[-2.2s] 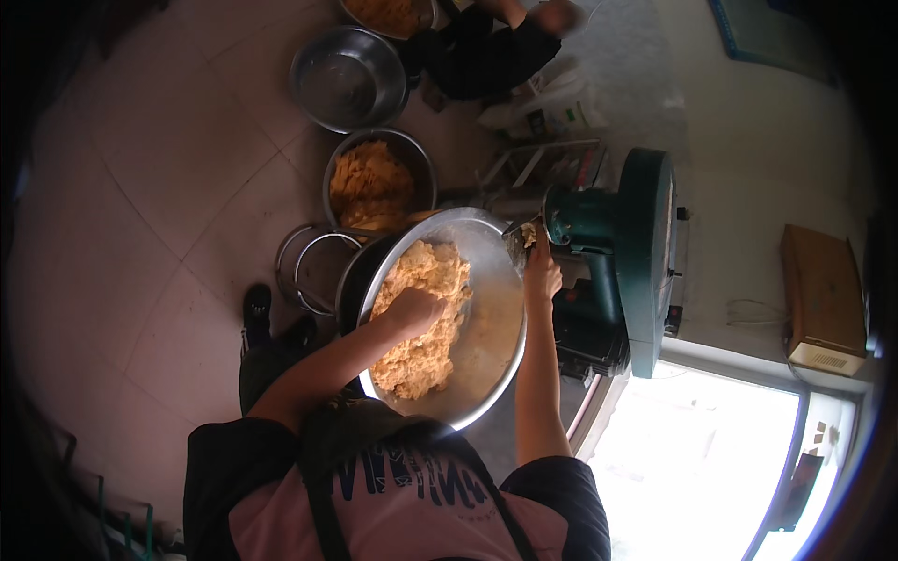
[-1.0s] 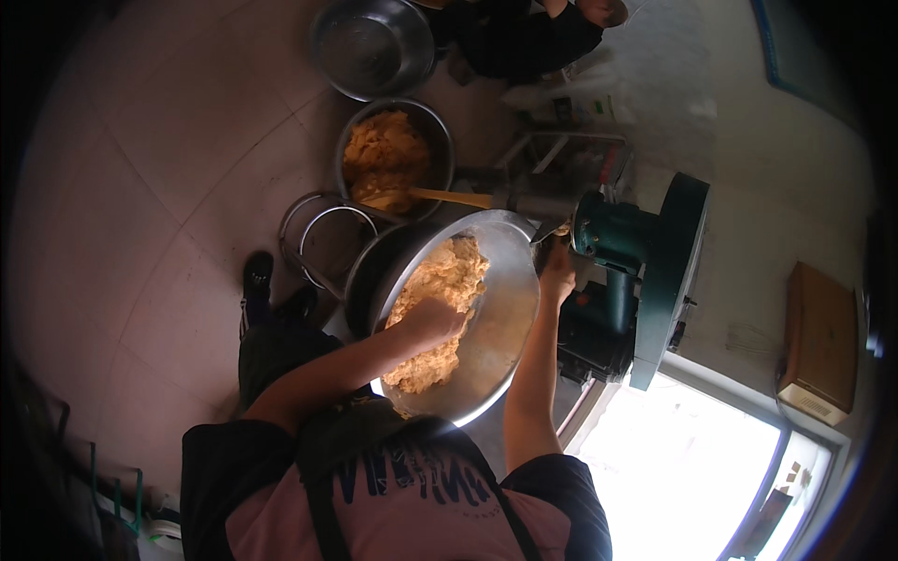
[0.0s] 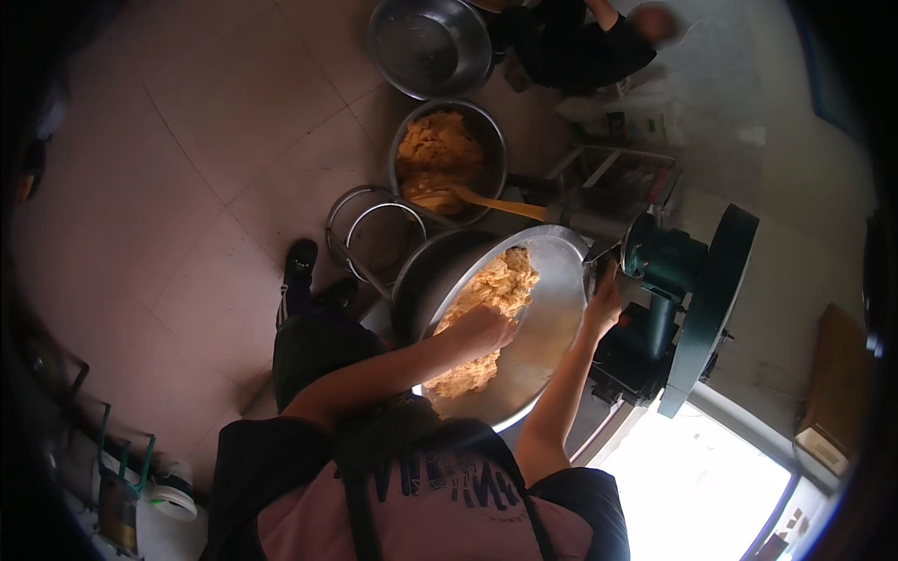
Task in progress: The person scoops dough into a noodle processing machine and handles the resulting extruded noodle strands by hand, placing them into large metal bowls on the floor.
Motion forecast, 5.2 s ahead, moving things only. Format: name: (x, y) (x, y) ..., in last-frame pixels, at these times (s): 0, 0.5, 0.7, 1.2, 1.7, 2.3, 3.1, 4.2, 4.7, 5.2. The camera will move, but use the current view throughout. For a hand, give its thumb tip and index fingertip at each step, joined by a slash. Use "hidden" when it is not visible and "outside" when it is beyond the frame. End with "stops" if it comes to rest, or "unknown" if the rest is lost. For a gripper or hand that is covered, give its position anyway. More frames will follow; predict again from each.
short wooden stick: (612, 266) (465, 310) (406, 328) (199, 303) (117, 285) hidden hidden hidden hidden hidden
bunch of flat orange noodles: (432, 192) (432, 192) (432, 192) (432, 192) (432, 192) (432, 192) (447, 193) (526, 122) (458, 46) (417, 62)
left hand: (501, 337)/(494, 332) (482, 250)/(476, 269) (425, 253)/(422, 260) (197, 198)/(192, 206) (137, 230)/(129, 244) (168, 144)/(154, 150) (161, 105)/(148, 106) (196, 114)/(184, 121) (193, 129)/(180, 134) (158, 193)/(145, 203)
right hand: (607, 280)/(608, 281) (452, 321)/(464, 300) (463, 315)/(468, 308) (353, 267)/(348, 265) (293, 183)/(306, 173) (392, 182)/(410, 160) (430, 199)/(432, 191) (525, 133)/(529, 142) (456, 99)/(485, 105) (398, 87)/(406, 95)

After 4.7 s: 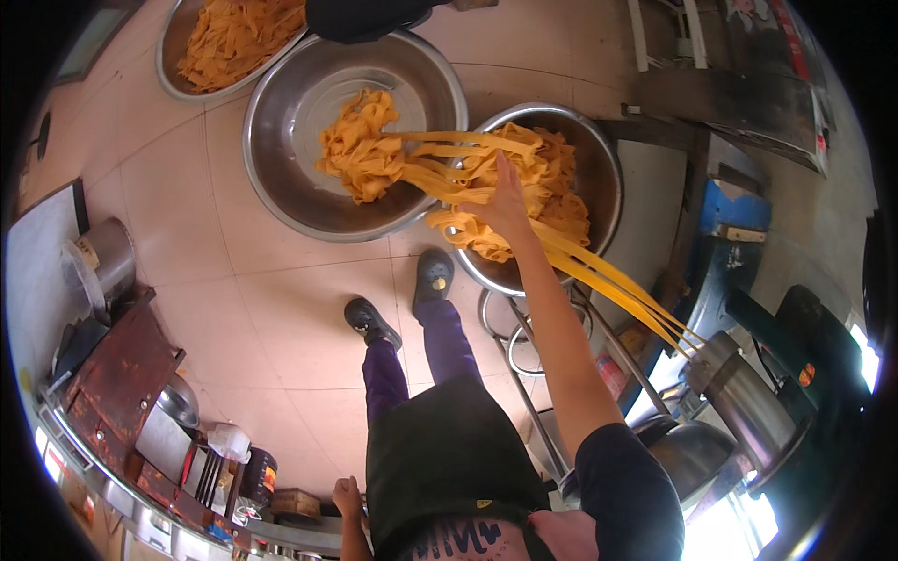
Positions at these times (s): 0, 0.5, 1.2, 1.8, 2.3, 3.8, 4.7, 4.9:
bunch of flat orange noodles: (365, 144) (376, 145) (234, 1) (412, 80) (369, 125) (393, 71) (327, 60) (316, 59)
left hand: (353, 479)/(353, 487) (379, 500)/(379, 509) (367, 467)/(373, 472) (347, 462)/(354, 465) (412, 515)/(415, 523) (342, 460)/(348, 465) (285, 454)/(290, 459) (293, 445)/(297, 450)
right hand: (462, 207)/(500, 152) (396, 204)/(412, 186) unknown

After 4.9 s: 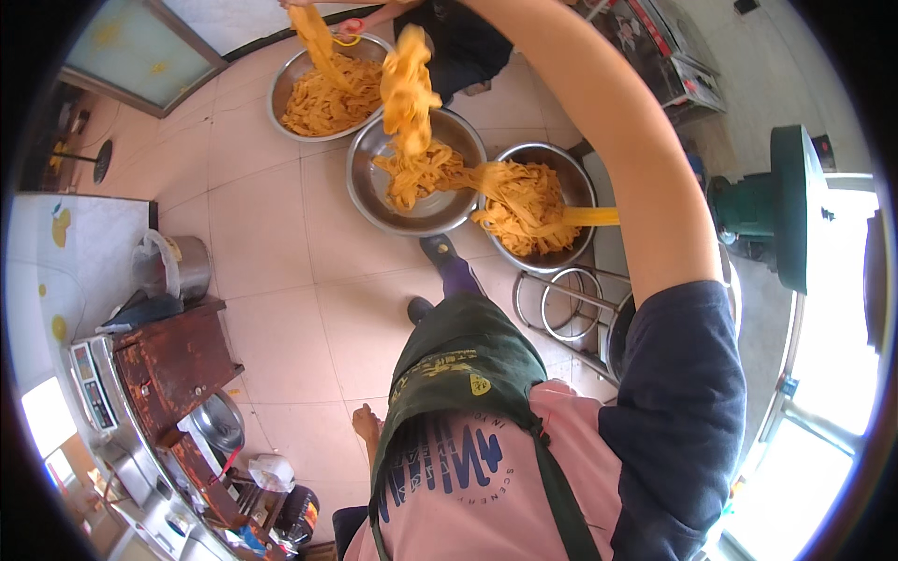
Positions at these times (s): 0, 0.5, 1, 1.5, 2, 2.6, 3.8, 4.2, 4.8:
short wooden stick: hidden (384, 448) hidden hidden hidden hidden (439, 440) (450, 435) (380, 397)
bunch of flat orange noodles: (411, 112) (418, 176) stops
bunch of flat orange noodles: hidden (495, 215) (491, 226) (460, 197) hidden hidden hidden hidden hidden
bunch of flat orange noodles: hidden hidden hidden (556, 202) (556, 202) (558, 200) (418, 109) outside hidden
left hand: (364, 403)/(368, 411) (373, 410)/(373, 421) (407, 484)/(401, 496) (408, 478)/(404, 489) (396, 463)/(394, 473) (352, 450)/(347, 456) (419, 410)/(418, 419) (422, 415)/(428, 420) (362, 363)/(368, 373)
right hand: outside (508, 248)/(521, 244) (484, 220)/(504, 226) (462, 203)/(453, 188) (500, 254)/(503, 256) (566, 238)/(566, 243) (411, 22)/(422, 5) unknown

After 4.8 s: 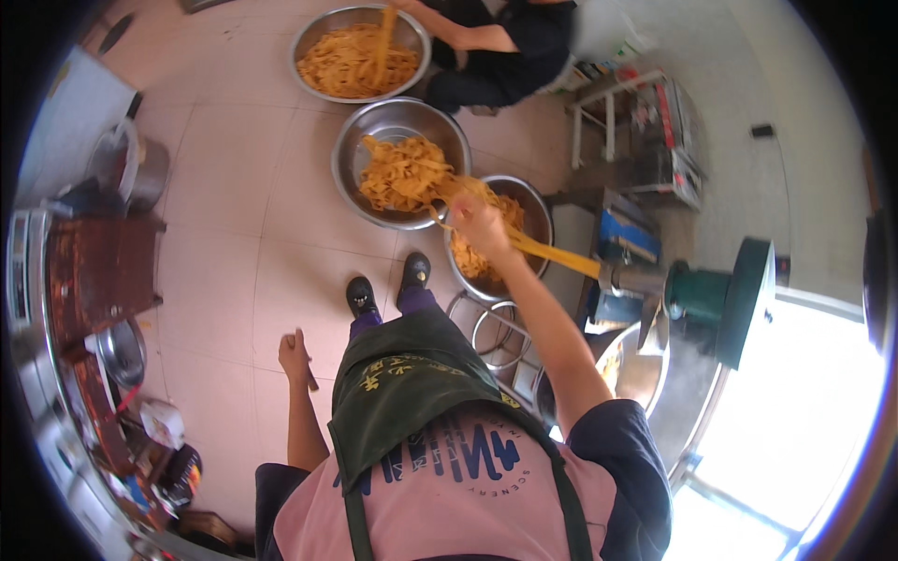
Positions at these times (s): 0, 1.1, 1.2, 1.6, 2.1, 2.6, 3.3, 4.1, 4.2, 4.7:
short wooden stick: (307, 370) (579, 471) (584, 466) (601, 454) (641, 396) (659, 368) (644, 320) (672, 341) (672, 348) (644, 303)
lump of yellow dough: hidden (618, 421) (618, 421) (630, 390) (686, 416) (691, 383) (694, 374) hidden hidden hidden
lump of yellow dough: hidden hidden hidden hidden hidden hidden (577, 351) (651, 318) (653, 317) (657, 301)
left hand: (298, 330)/(301, 342) (574, 400)/(596, 374) (580, 377)/(600, 345) (578, 359)/(596, 340) (644, 364)/(636, 349) (634, 336)/(642, 335) (589, 356)/(571, 339) (639, 339)/(655, 324) (639, 342)/(650, 325) (612, 354)/(622, 346)
right hand: (450, 221)/(452, 208) (570, 476)/(575, 471) (575, 472)/(580, 467) (594, 459)/(597, 455) (635, 406)/(638, 398) (658, 376)/(663, 367) (650, 323)/(647, 318) (675, 347)/(673, 343) (675, 353)/(677, 345) (640, 310)/(638, 306)

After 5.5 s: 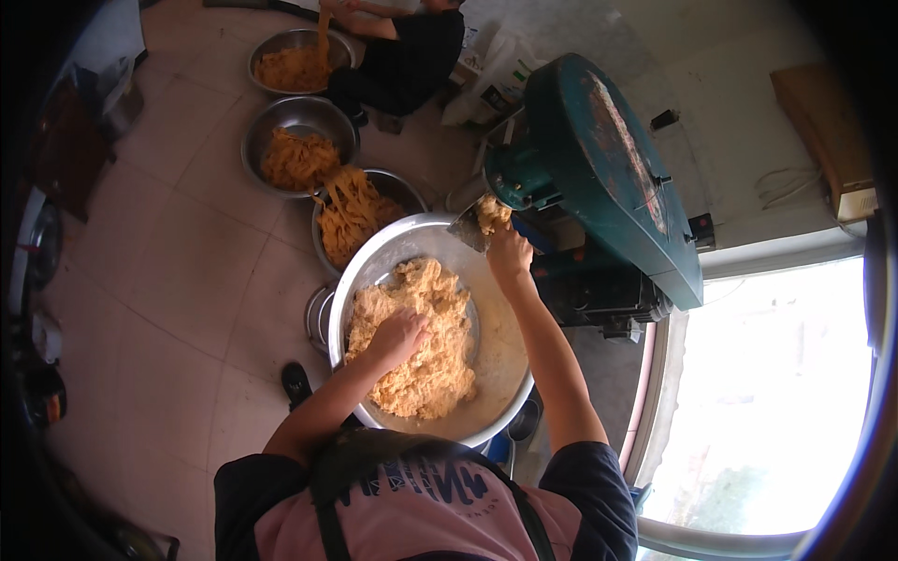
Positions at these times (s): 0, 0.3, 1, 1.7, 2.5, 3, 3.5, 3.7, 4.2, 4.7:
short wooden stick: (501, 229) (498, 220) (498, 222) (498, 216) (499, 210) (499, 218) (503, 372) stops
lump of yellow dough: hidden hidden hidden hidden hidden hidden (418, 266) (418, 266) (425, 285) (438, 276)
left hand: (426, 332)/(419, 323) (419, 327)/(411, 326) (423, 320)/(409, 320) (431, 312)/(413, 315) (425, 306)/(407, 310) (418, 300)/(403, 300) (440, 296)/(415, 254) (445, 313)/(451, 259) (434, 313)/(459, 285) (453, 294)/(461, 272)
right hand: (496, 237)/(499, 230) (498, 223)/(502, 226) (494, 228)/(503, 232) (489, 217)/(496, 223) (489, 208)/(497, 222) (496, 225)/(501, 235) (505, 382)/(508, 376) stops

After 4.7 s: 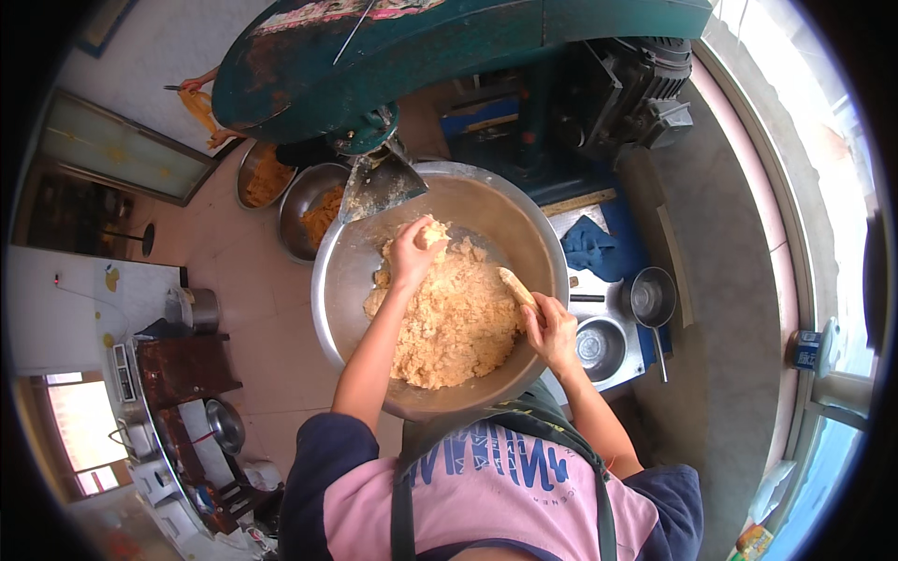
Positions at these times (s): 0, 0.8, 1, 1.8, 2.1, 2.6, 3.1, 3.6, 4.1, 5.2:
short wooden stick: (521, 292) (518, 292) (438, 223) (399, 165) (399, 157) (400, 166) (414, 157) (396, 173) (397, 154) (402, 151)
lump of yellow dough: (432, 234) (384, 174) (381, 173) (383, 171) (382, 169) (388, 162) (389, 159) (371, 175) (380, 162) (377, 155)
left hand: (439, 244)/(429, 221) (402, 208)/(386, 191) (406, 214)/(389, 194) (393, 276)/(391, 272) (396, 272)/(393, 272) (396, 271)/(393, 272) (390, 267)/(390, 275) (398, 267)/(397, 273) (387, 273)/(388, 274) (386, 266)/(384, 268)
right hand: (527, 307)/(532, 296) (526, 305)/(534, 287) (460, 246)/(454, 211) (407, 179)/(389, 151) (397, 171)/(389, 150) (392, 171)/(395, 162) (407, 162)/(426, 158) (390, 180)/(395, 171) (390, 158)/(401, 150) (402, 158)/(409, 148)

